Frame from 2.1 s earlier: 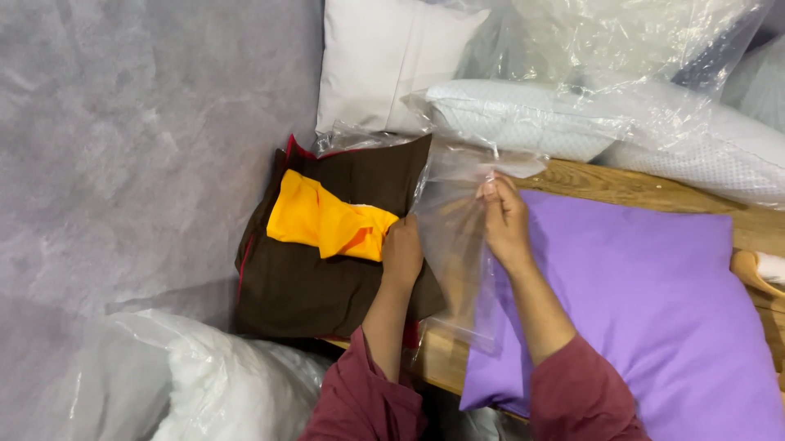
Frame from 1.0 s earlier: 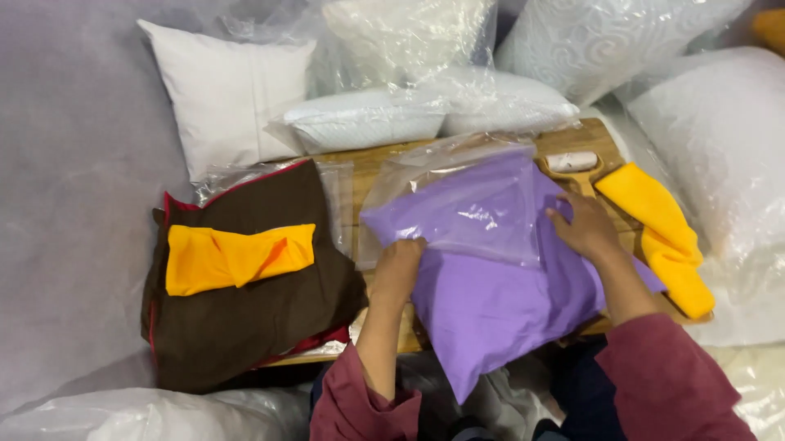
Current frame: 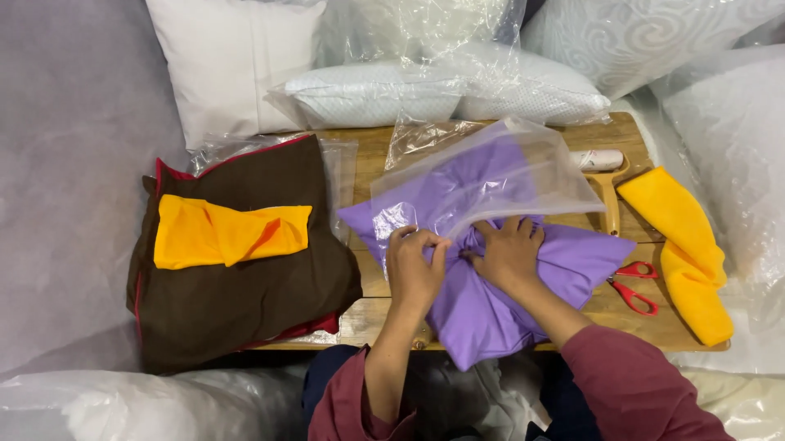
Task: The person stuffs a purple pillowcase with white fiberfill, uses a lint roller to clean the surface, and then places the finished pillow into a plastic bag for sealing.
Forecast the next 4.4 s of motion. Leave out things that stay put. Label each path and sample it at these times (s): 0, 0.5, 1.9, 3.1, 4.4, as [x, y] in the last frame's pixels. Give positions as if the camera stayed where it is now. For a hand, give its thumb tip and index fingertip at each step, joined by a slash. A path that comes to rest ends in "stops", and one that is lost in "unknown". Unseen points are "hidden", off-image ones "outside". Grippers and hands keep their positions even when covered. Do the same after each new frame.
purple pillow: [481, 243] [503, 223] [589, 241] [483, 330] [523, 265]
clear plastic zip bag: [481, 184] [400, 154] [399, 214] [370, 234] [464, 182]
left hand: [449, 248]/[442, 247] [367, 209]/[375, 219] [440, 253]/[441, 208] [420, 269]/[430, 226] [416, 266]/[368, 237]
right hand: [469, 255]/[479, 227] [511, 222]/[519, 210] [591, 276]/[568, 243] [474, 284]/[442, 280] [493, 215]/[499, 196]

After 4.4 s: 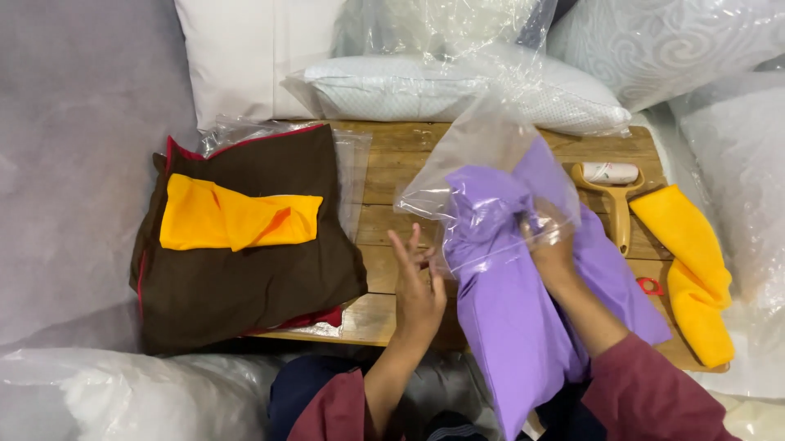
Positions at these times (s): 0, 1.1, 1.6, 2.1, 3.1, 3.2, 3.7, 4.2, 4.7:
purple pillow: [540, 276] [526, 305] [517, 299] [512, 287] [486, 248] [481, 248] [461, 212] [462, 206] [445, 214]
clear plastic zip bag: [485, 184] [462, 198] [450, 206] [477, 195] [448, 187] [447, 191] [438, 194] [443, 193] [425, 208]
left hand: [430, 266]/[386, 232] [456, 277]/[437, 255] [434, 313]/[420, 301] [472, 295]/[463, 293] [415, 276]/[409, 242] [417, 286]/[415, 257] [414, 303]/[417, 293] [478, 279]/[488, 247] [496, 295]/[505, 269]
right hand: [513, 221]/[521, 203] [477, 263]/[491, 220] [489, 259]/[477, 222] [473, 252]/[480, 215] [451, 224]/[437, 200] [444, 242]/[426, 214] [383, 208]/[381, 176] [428, 205]/[431, 176] [402, 227]/[426, 179]

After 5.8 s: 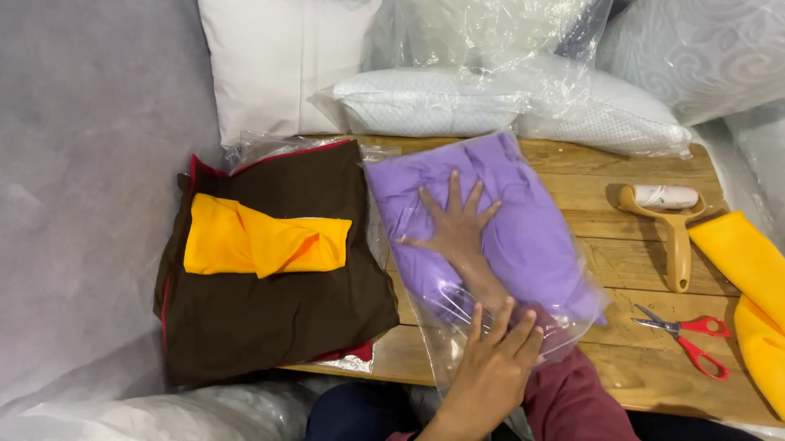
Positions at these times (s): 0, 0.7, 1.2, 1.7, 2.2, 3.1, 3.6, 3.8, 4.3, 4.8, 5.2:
purple pillow: [476, 230] [485, 220] [490, 270] [510, 276] [507, 246] [519, 256] [520, 259] [522, 254] [523, 245] [514, 244] [506, 239]
clear plastic zip bag: [478, 251] [484, 244] [495, 287] [511, 303] [507, 269] [516, 280] [521, 279] [522, 276] [529, 267] [521, 276] [510, 260]
left hand: [535, 358]/[538, 331] [516, 349]/[522, 313] [549, 364]/[564, 331] [548, 368]/[546, 318] [530, 292]/[507, 253] [564, 313]/[547, 255] [555, 299]/[544, 255] [550, 292]/[535, 250] [605, 385]/[599, 302] [563, 325]/[542, 263] [535, 335]/[511, 272]
right hand: [401, 243]/[424, 187] [462, 191]/[516, 126] [424, 287]/[453, 225] [507, 393]/[504, 354] [637, 349]/[654, 327] [689, 323]/[684, 307] [655, 345]/[639, 330] [673, 333]/[667, 305] [731, 354]/[692, 340] [607, 284]/[609, 240] [536, 287]/[531, 244]

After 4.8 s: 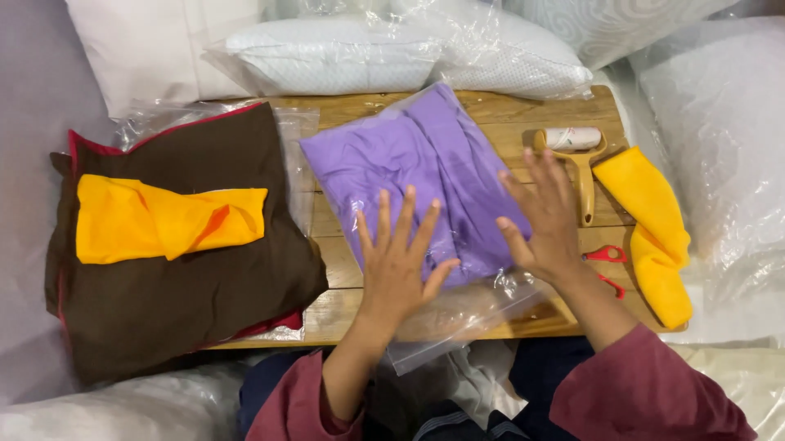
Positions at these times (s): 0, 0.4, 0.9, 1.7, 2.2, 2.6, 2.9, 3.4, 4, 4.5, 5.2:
purple pillow: [411, 186] [414, 186] [414, 186] [405, 184] [400, 187] [404, 186] [406, 186] [431, 192] [484, 165] [454, 214] [445, 211]
clear plastic zip bag: [420, 218] [420, 206] [421, 211] [413, 203] [405, 202] [410, 203] [412, 208] [437, 215] [488, 186] [453, 232] [446, 225]
left hand: [460, 263]/[438, 203] [447, 278]/[420, 218] [448, 297]/[419, 221] [395, 109]/[376, 95] [396, 108]/[372, 103] [393, 103]/[373, 105] [386, 106]/[377, 108] [389, 205]/[394, 199] [443, 246]/[439, 213] [435, 157]/[420, 120] [446, 153]/[435, 129]
right hand: [498, 219]/[499, 175] [448, 232]/[443, 190] [446, 229]/[444, 189] [394, 112]/[381, 97] [393, 125]/[381, 107] [390, 127]/[382, 107] [408, 132]/[403, 112] [511, 206]/[522, 187] [440, 276]/[422, 223] [491, 125]/[504, 97] [448, 145]/[454, 119]

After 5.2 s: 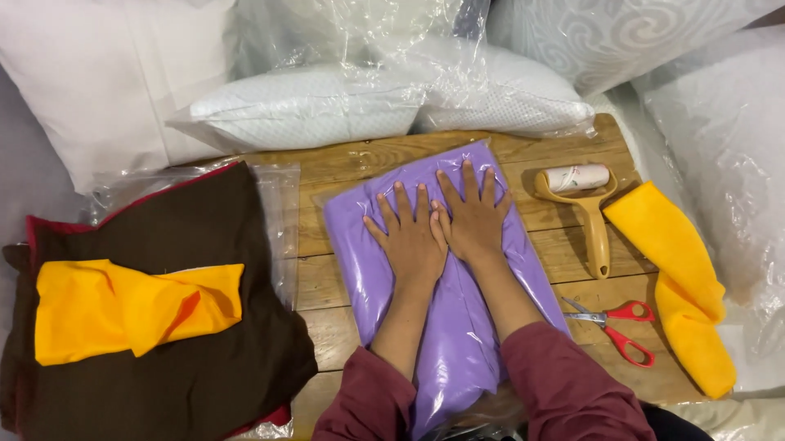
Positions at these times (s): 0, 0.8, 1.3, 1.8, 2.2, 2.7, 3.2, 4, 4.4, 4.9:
purple pillow: [439, 276] [442, 273] [440, 295] [443, 284] [451, 312] [465, 314] [465, 298] [451, 311] [444, 326] [461, 319]
clear plastic zip bag: [442, 292] [444, 286] [445, 313] [450, 306] [457, 333] [473, 332] [478, 320] [463, 323] [459, 342] [478, 334]
left hand: [435, 214]/[421, 188] [437, 209]/[424, 183] [428, 221]/[409, 185] [417, 396]/[418, 386] outside/[440, 422] [471, 420]/[504, 420] [434, 418]/[428, 405] [402, 400]/[388, 377] [393, 391]/[381, 380] [434, 403]/[426, 402]
right hand: [436, 204]/[440, 175] [438, 197]/[443, 168] [459, 274]/[450, 238] outside/[424, 388] [475, 424]/[440, 421] [521, 358]/[527, 356] [494, 405]/[517, 400] [519, 346]/[563, 359] [510, 421]/[567, 339] [480, 418]/[487, 416]

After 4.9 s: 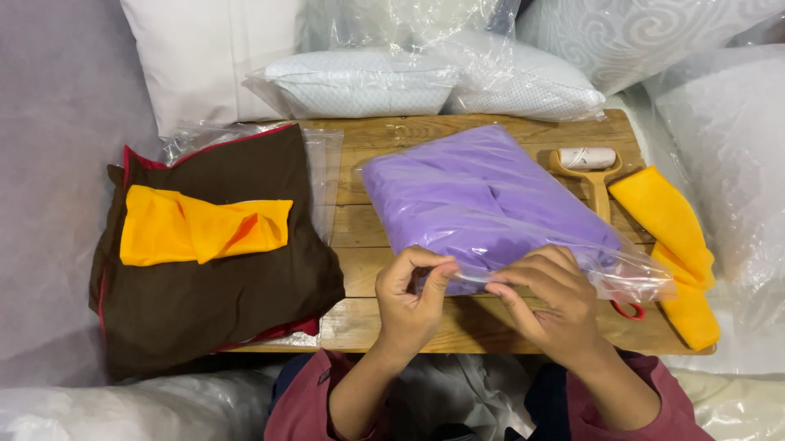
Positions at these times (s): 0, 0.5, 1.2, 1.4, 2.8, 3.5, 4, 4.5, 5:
purple pillow: [481, 206] [484, 201] [481, 199] [481, 200] [505, 196] [498, 195] [492, 188] [491, 188] [486, 197]
clear plastic zip bag: [493, 218] [495, 216] [493, 215] [492, 214] [515, 213] [507, 214] [501, 209] [500, 208] [492, 214]
left hand: [456, 269]/[449, 266] [486, 280]/[478, 268] [479, 279]/[473, 267] [480, 279]/[475, 268] [489, 301]/[489, 270] [482, 298]/[484, 281] [458, 284]/[460, 273] [442, 275]/[441, 262] [475, 286]/[490, 260]
right hand: [490, 288]/[496, 283] [492, 268]/[492, 272] [491, 275]/[489, 273] [491, 275]/[489, 274] [501, 284]/[504, 286] [499, 284]/[497, 282] [506, 278]/[496, 271] [512, 275]/[504, 270] [496, 278]/[494, 274]

